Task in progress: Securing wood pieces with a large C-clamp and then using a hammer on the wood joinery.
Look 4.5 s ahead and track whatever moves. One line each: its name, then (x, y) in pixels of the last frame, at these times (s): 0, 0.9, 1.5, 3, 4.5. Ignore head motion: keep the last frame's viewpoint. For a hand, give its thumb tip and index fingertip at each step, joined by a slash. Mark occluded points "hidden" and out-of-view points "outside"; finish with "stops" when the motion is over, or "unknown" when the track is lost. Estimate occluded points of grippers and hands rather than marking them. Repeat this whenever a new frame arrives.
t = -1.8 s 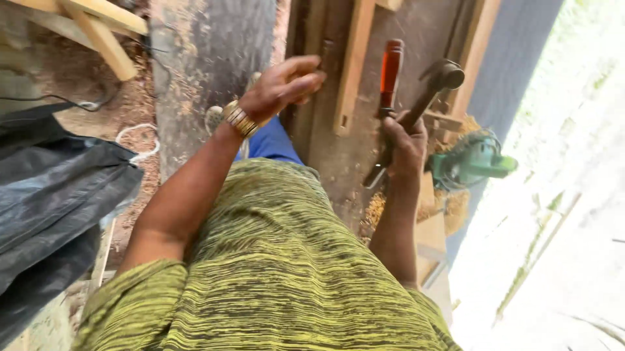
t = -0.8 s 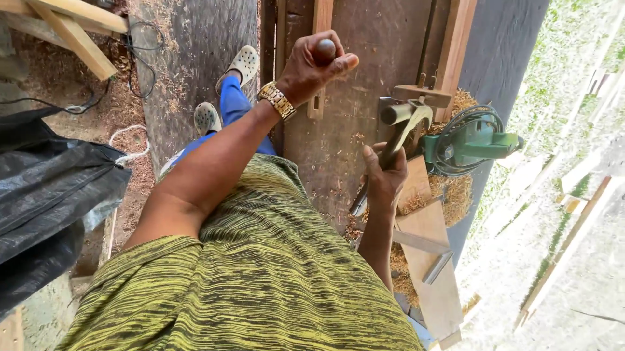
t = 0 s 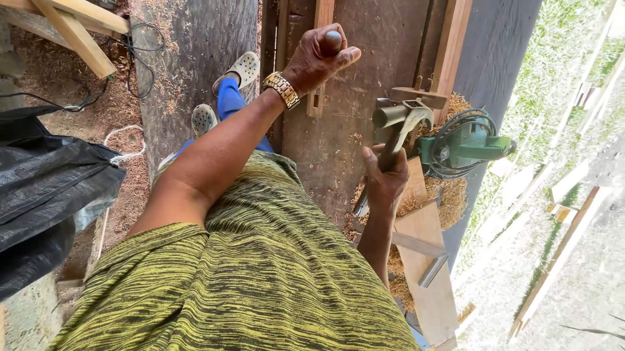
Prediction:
claw hammer: (395, 141) (446, 129) (360, 110) (436, 176) (403, 132)
red-handled chisel: (327, 51) (357, 84) hidden (336, 91) (323, 41)
left hand: (359, 53)/(341, 54) (372, 94)/(358, 89) (355, 93)/(356, 85) (356, 99)/(340, 94) (350, 30)/(336, 40)
right hand: (366, 149)/(376, 150) (395, 149)/(417, 129) (352, 139)/(372, 123) (388, 140)/(401, 140) (374, 146)/(387, 147)

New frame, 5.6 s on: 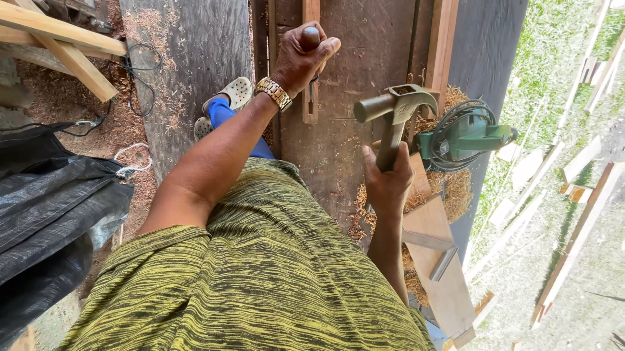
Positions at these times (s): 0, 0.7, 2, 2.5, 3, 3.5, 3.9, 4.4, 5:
claw hammer: (394, 132) (391, 132) (421, 100) (546, 172) (374, 100) (356, 103) (389, 115) (397, 117) (389, 116)
red-handled chisel: (311, 54) (312, 54) (332, 76) (331, 81) (330, 80) (329, 80) (329, 80) (331, 42) (317, 40)
left hand: (338, 41)/(324, 52) (341, 43)/(326, 53) (356, 77)/(339, 77) (354, 82)/(336, 80) (352, 87)/(350, 80) (349, 95)/(345, 91) (350, 92)/(338, 94) (366, 25)/(350, 38) (348, 28)/(333, 37)
right hand: (366, 149)/(379, 150) (365, 150)/(378, 149) (387, 120)/(397, 121) (484, 142)/(485, 120) (364, 128)/(383, 124) (353, 130)/(367, 119) (366, 136)/(382, 138) (371, 137)/(386, 137) (365, 136)/(378, 135)

